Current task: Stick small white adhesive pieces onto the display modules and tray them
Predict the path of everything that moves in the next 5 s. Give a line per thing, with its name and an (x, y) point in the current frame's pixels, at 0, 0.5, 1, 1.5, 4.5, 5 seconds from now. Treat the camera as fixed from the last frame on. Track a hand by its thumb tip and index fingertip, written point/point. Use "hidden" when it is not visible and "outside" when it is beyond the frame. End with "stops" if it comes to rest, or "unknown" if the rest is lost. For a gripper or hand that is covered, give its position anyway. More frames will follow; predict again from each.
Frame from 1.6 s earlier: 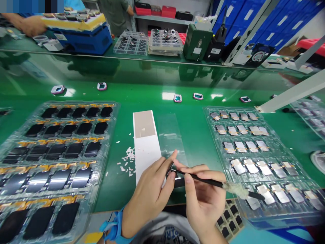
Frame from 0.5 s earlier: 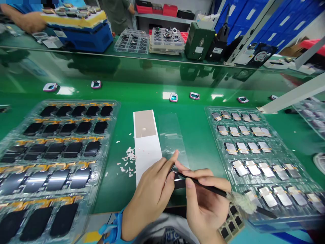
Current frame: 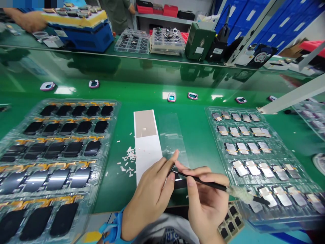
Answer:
black tweezers with a wad of adhesive scraps: (218, 186) (218, 185) (219, 190) (219, 192) (242, 171) (232, 176)
silver-backed display module: (171, 170) (171, 170) (171, 171) (172, 172) (275, 148) (275, 148)
right hand: (191, 176)/(202, 181) (192, 177)/(201, 180) (191, 178)/(201, 182) (191, 179)/(201, 184) (247, 185)/(261, 183) unknown

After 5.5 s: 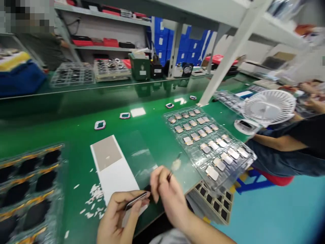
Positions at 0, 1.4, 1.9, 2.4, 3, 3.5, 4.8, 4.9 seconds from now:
black tweezers with a wad of adhesive scraps: (171, 174) (176, 162) (173, 178) (171, 186) (172, 186) (172, 187) (174, 188) (174, 190)
silver-backed display module: (136, 200) (150, 189) (145, 194) (145, 189) (145, 188) (147, 187) stops
left hand: (137, 199)/(137, 199) (147, 200)/(153, 199) (146, 189)/(153, 178) (145, 189)/(145, 164) (142, 189)/(145, 164) (142, 189)/(146, 164) (145, 187)/(146, 163) (146, 188)/(146, 163)
right hand: (160, 185)/(163, 190) (161, 170)/(167, 166) (153, 183)/(158, 182) (150, 185)/(154, 185) (150, 185)/(154, 186) (150, 185)/(154, 187) (153, 187)/(156, 189) (151, 188)/(153, 191)

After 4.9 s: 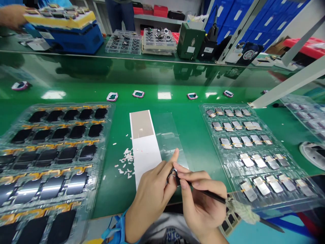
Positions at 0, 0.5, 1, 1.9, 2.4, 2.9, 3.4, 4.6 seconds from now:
black tweezers with a wad of adhesive scraps: (220, 199) (222, 197) (223, 198) (210, 182) (216, 211) (280, 179) (256, 157) (228, 170)
silver-backed display module: (172, 174) (172, 174) (172, 174) (176, 179) (175, 188) (247, 166) (236, 166) (236, 166)
silver-backed display module: (247, 160) (247, 160) (247, 160) (247, 160) (247, 160) (247, 160) (246, 160) (174, 176)
left hand: (173, 174)/(179, 150) (173, 173)/(180, 150) (174, 175)/(182, 153) (176, 181)/(187, 159) (182, 188)/(194, 165) (172, 176)/(169, 149) (175, 173)/(167, 147) (175, 177)/(176, 179)
right hand: (185, 180)/(194, 187) (188, 179)/(198, 186) (188, 180)/(197, 187) (186, 179)/(185, 171) (185, 181)/(183, 180) (251, 166)/(250, 171) (244, 158)/(248, 159) (212, 164)/(202, 173)

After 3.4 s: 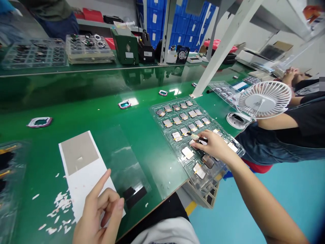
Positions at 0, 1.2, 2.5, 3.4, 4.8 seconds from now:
black tweezers with a wad of adhesive scraps: (200, 139) (165, 168) (161, 165) (147, 195) (149, 194)
silver-backed display module: (195, 144) (127, 195) (130, 190) (128, 186) (133, 183)
left hand: (120, 196)/(110, 169) (123, 199)/(126, 199) (123, 198)/(126, 204) (120, 195)/(118, 165) (117, 195)/(117, 165)
right hand: (193, 143)/(196, 142) (152, 169)/(147, 181) (148, 169)/(156, 167) (129, 190)/(134, 196) (130, 189)/(135, 195)

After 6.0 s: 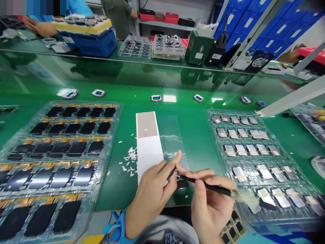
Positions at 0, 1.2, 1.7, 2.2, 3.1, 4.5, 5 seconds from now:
black tweezers with a wad of adhesive scraps: (223, 191) (278, 174) (304, 182) (266, 177) (204, 170) (231, 200) (222, 193)
silver-backed display module: (172, 172) (255, 174) stops
silver-backed display module: (265, 172) (277, 177) (286, 182) (182, 178) (174, 176) (169, 175) (170, 171)
right hand: (201, 180)/(210, 184) (274, 176)/(265, 169) (289, 180)/(278, 173) unknown

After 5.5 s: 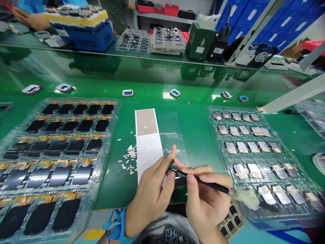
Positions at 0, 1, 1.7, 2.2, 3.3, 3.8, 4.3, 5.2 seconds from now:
black tweezers with a wad of adhesive scraps: (222, 188) (221, 194) (224, 190) (230, 194) (291, 172) outside (223, 188) (205, 170)
silver-backed display module: (170, 168) (170, 169) (170, 170) (171, 170) (269, 172) stops
silver-backed display module: (280, 171) (280, 171) (280, 171) (280, 171) (282, 171) (283, 178) (175, 181) (174, 175)
right hand: (192, 174)/(202, 181) (190, 175)/(200, 183) (193, 177)/(203, 182) (201, 176)/(206, 180) (287, 174)/(276, 166) (299, 178)/(284, 171) (203, 181)/(197, 177) (189, 170)/(196, 170)

